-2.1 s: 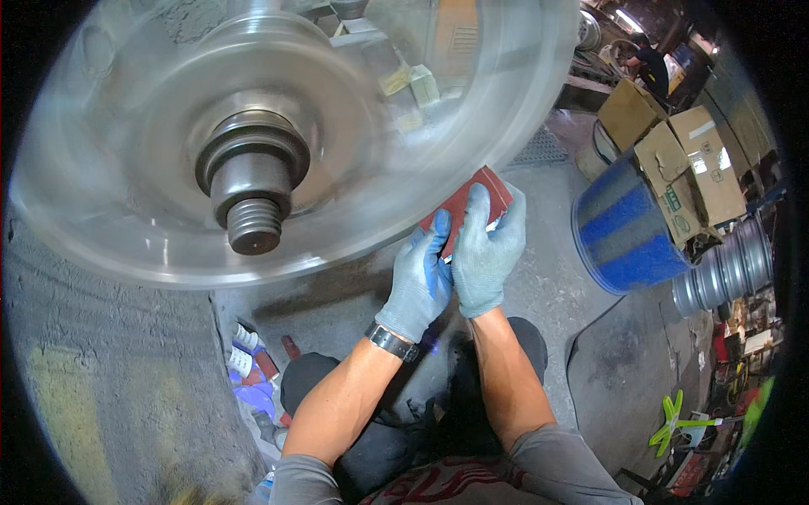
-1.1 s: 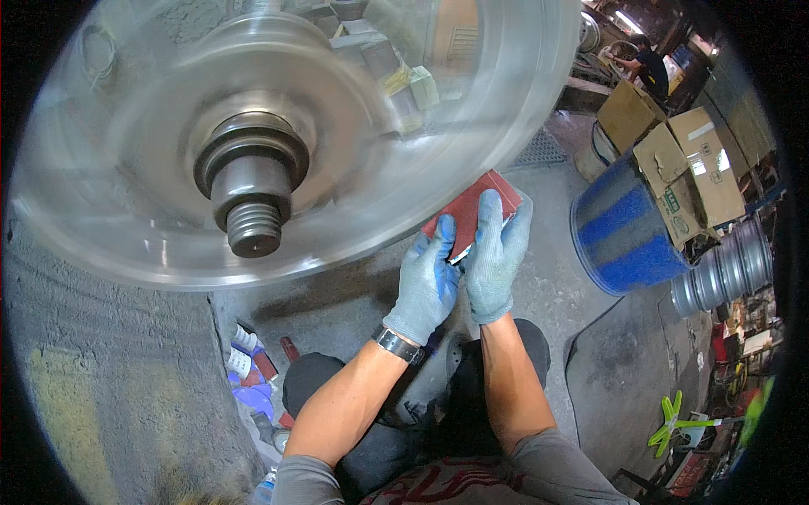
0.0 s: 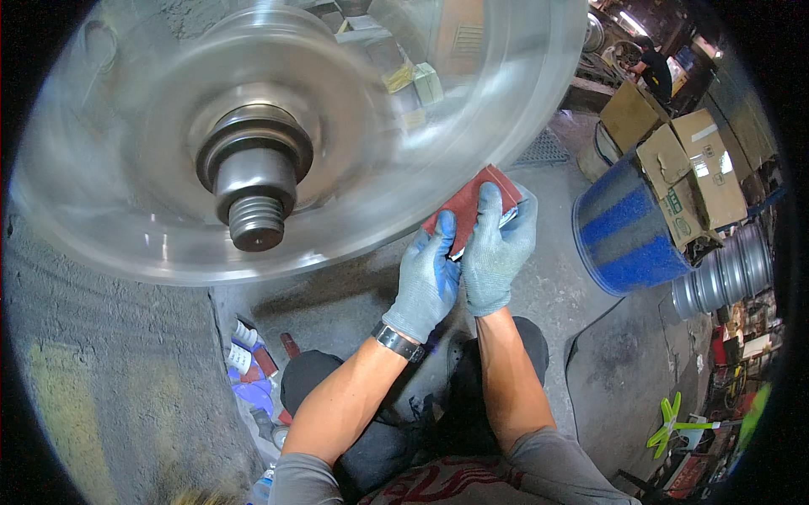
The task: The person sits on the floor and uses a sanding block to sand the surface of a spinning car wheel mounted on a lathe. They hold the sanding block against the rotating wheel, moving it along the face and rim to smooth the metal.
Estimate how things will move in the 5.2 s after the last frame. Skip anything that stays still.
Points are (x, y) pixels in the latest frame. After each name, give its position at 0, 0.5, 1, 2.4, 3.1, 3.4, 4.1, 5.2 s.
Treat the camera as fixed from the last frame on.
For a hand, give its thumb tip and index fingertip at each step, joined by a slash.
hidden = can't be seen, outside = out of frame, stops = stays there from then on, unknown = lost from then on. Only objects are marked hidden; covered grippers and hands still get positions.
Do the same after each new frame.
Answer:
red sandpaper-wrapped sanding block: (473, 207) (469, 206) (465, 206) (474, 257) (492, 247) (487, 230) (480, 232) (478, 213)
left hand: (440, 216)/(456, 199) (438, 214)/(453, 196) (435, 215)/(451, 197) (452, 254)/(476, 248) (470, 262)/(474, 256) (455, 242)/(469, 231) (453, 238)/(456, 228) (443, 219)/(457, 209)
right hand: (490, 191)/(494, 189) (488, 189)/(492, 186) (483, 190)/(487, 185) (485, 307)/(479, 288) (502, 226)/(499, 217) (504, 213)/(506, 204) (501, 212)/(501, 206) (493, 192)/(497, 189)

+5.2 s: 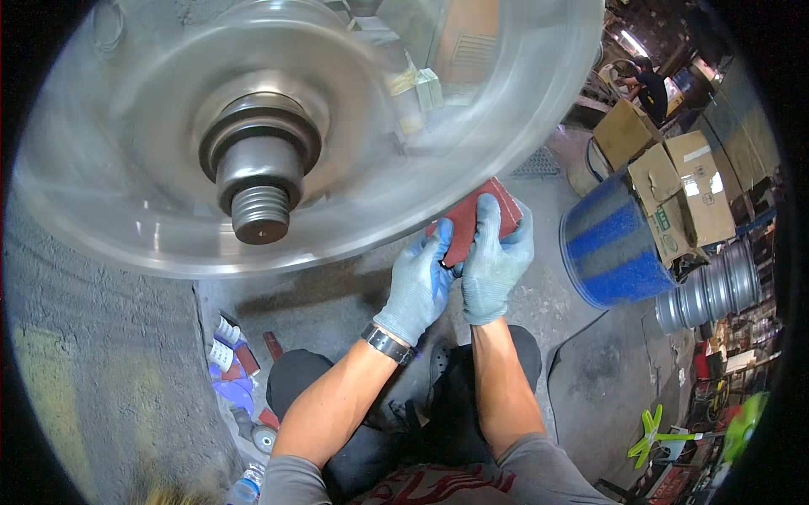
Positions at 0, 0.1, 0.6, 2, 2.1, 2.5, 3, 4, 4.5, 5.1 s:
red sandpaper-wrapped sanding block: (474, 220) (473, 219) (467, 218) (457, 219) (457, 219) (455, 219) (453, 219) (448, 219) stops
right hand: (491, 200)/(495, 197) (488, 201)/(491, 197) (483, 198)/(487, 196) (474, 196)/(479, 198) (472, 196)/(478, 198) (471, 196)/(478, 195) (467, 195)/(473, 196) (462, 195)/(469, 193) (458, 195)/(466, 192) (454, 194)/(461, 193)

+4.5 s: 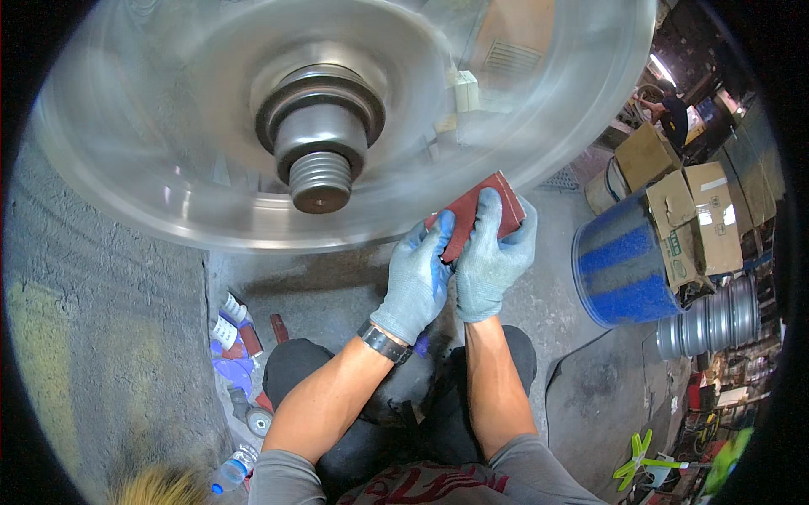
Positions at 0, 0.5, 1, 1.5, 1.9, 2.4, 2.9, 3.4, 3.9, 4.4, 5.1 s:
red sandpaper-wrapped sanding block: (474, 216) (472, 214) (476, 218) (474, 217) (470, 215) (466, 214) (461, 213) (454, 211) (451, 210) (464, 213) (472, 217)
left hand: (442, 217)/(455, 206) (436, 216)/(452, 205) (442, 219)/(455, 208) (439, 218)/(452, 206) (436, 216)/(448, 205) (431, 216)/(444, 208) (436, 232)/(439, 205) (425, 220)/(437, 210) (417, 215)/(431, 207) (429, 216)/(441, 209) (442, 219)/(449, 207)
right hand: (492, 195)/(497, 194) (488, 193)/(492, 193) (494, 196)/(500, 196) (492, 195)/(497, 195) (487, 194)/(493, 192) (483, 191)/(489, 192) (479, 189)/(484, 192) (473, 186)/(476, 191) (467, 188)/(472, 189) (483, 191)/(486, 192) (491, 195)/(493, 197)

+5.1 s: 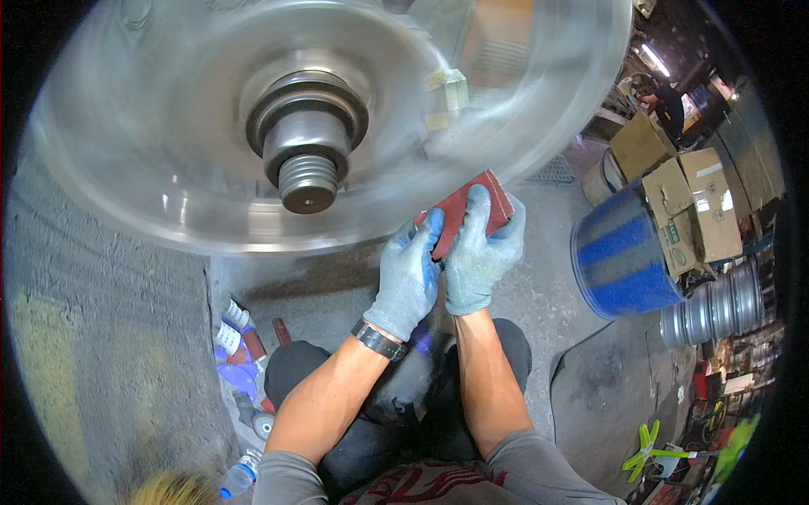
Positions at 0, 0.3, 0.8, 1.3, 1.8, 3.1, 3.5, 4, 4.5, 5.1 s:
red sandpaper-wrapped sanding block: (464, 213) (460, 212) (454, 210) (445, 208) (457, 211) (452, 208) (449, 204) (437, 197) (438, 199) (441, 202)
left hand: (434, 217)/(442, 204) (425, 213)/(438, 208) (426, 217)/(436, 208) (418, 217)/(430, 209) (427, 215)/(438, 205) (423, 214)/(434, 205) (415, 206)/(431, 201) (408, 204)/(420, 196) stops
right hand: (482, 190)/(484, 192) (475, 188)/(481, 191) (470, 187)/(472, 190) (457, 186)/(465, 188) (474, 189)/(475, 190) (470, 182)/(472, 187) (465, 177)/(471, 178) (453, 169)/(458, 172) (455, 172)/(459, 177) (461, 178)/(464, 179)

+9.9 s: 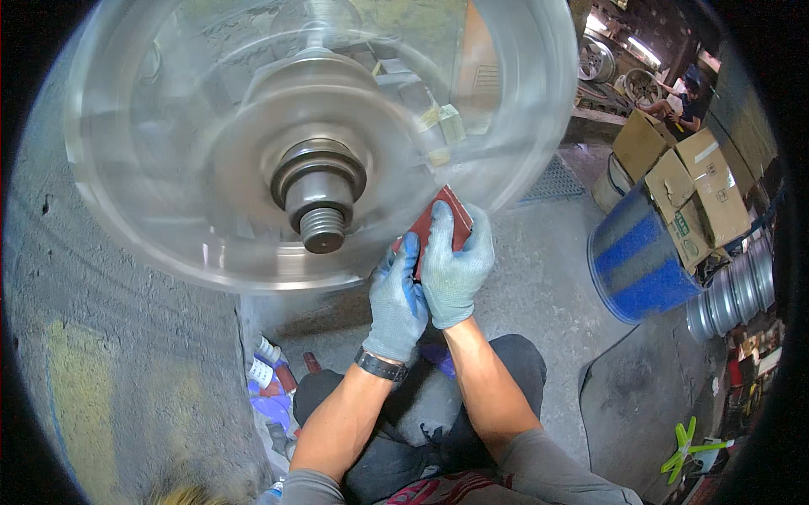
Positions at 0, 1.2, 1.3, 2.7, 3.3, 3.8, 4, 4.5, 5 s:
red sandpaper-wrapped sanding block: (434, 231) (452, 234) (453, 234) (468, 242) (445, 238) (436, 233) (431, 232) (421, 228) (422, 229)
left hand: (408, 244)/(420, 235) (424, 243)/(437, 236) (425, 243)/(437, 236) (442, 246)/(453, 238) (422, 249)/(433, 240) (412, 250)/(421, 238) (411, 250)/(416, 235) (396, 246)/(410, 234) (392, 245)/(409, 233)
right hand: (442, 208)/(449, 208) (464, 213)/(465, 215) (464, 214)/(466, 215) (479, 222)/(484, 221) (456, 218)/(464, 215) (445, 215)/(454, 211) (441, 213)/(450, 210) (430, 211)/(439, 206) (429, 211)/(440, 206)

